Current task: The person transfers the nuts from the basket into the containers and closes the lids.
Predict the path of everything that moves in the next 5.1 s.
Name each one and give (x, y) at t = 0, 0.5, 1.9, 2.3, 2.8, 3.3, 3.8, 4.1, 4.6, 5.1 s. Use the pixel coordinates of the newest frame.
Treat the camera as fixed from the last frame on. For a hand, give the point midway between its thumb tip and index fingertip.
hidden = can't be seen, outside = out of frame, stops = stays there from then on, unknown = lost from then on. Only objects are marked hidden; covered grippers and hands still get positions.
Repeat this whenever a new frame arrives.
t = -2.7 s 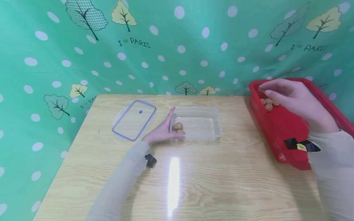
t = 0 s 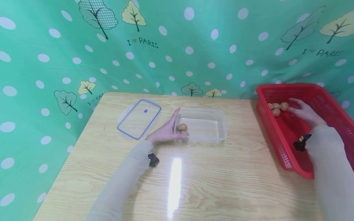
brown walnut: (284, 106) (284, 109) (286, 109) (286, 107) (286, 107) (286, 105) (282, 103) (282, 100) (276, 99) (263, 102)
right hand: (288, 104) (282, 109) (287, 109) (287, 105) (287, 105) (286, 105) (282, 103) (282, 100) (276, 98) (264, 100)

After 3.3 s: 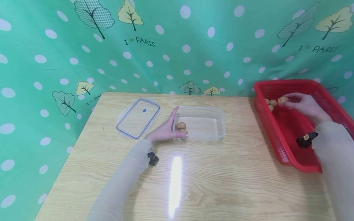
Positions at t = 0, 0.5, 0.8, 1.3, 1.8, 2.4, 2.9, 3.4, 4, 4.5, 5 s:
brown walnut: (283, 101) (279, 99) (279, 97) (273, 95) (260, 99) (251, 100) (237, 106) (227, 115) (217, 118) (206, 121) (198, 124)
right hand: (283, 101) (280, 99) (279, 96) (274, 94) (261, 97) (250, 99) (237, 105) (226, 114) (216, 118) (205, 122) (197, 125)

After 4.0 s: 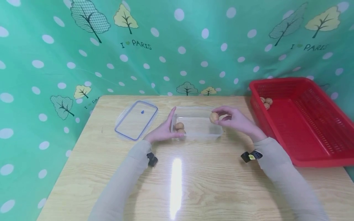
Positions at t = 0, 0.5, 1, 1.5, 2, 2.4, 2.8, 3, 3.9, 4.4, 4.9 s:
brown walnut: (214, 117) (204, 121) (196, 124) (190, 127) (190, 129) (189, 131) (188, 131) (189, 131) (195, 132) stops
right hand: (213, 117) (202, 121) (194, 124) (188, 128) (187, 129) (186, 130) (187, 130) (188, 129) (204, 125) (217, 117) (236, 108)

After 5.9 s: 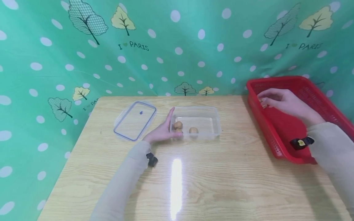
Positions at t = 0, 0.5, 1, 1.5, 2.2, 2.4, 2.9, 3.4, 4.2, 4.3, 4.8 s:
right hand: (261, 99) (261, 102) (264, 102) (265, 103) (263, 108) (262, 109) (261, 112) (261, 110) (262, 108) (262, 108) (266, 103)

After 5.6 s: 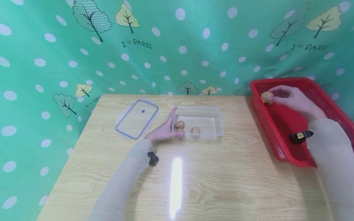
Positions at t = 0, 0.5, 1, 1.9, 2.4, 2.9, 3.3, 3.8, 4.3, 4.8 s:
brown walnut: (267, 97) (261, 94) (254, 94) (236, 104) (231, 108) (223, 111) (213, 116) (205, 122) (202, 129) (203, 130)
right hand: (269, 96) (264, 93) (256, 93) (236, 103) (231, 107) (222, 110) (213, 116) (204, 123) (202, 129) (202, 130)

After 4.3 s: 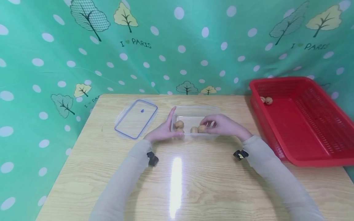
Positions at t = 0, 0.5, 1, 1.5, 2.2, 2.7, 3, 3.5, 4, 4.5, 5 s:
brown walnut: (194, 131) (194, 131) (188, 129) stops
right hand: (202, 129) (202, 130) (193, 132) (193, 130) (198, 124) (204, 122) (210, 122) (222, 126) (232, 129) (241, 120) (257, 111)

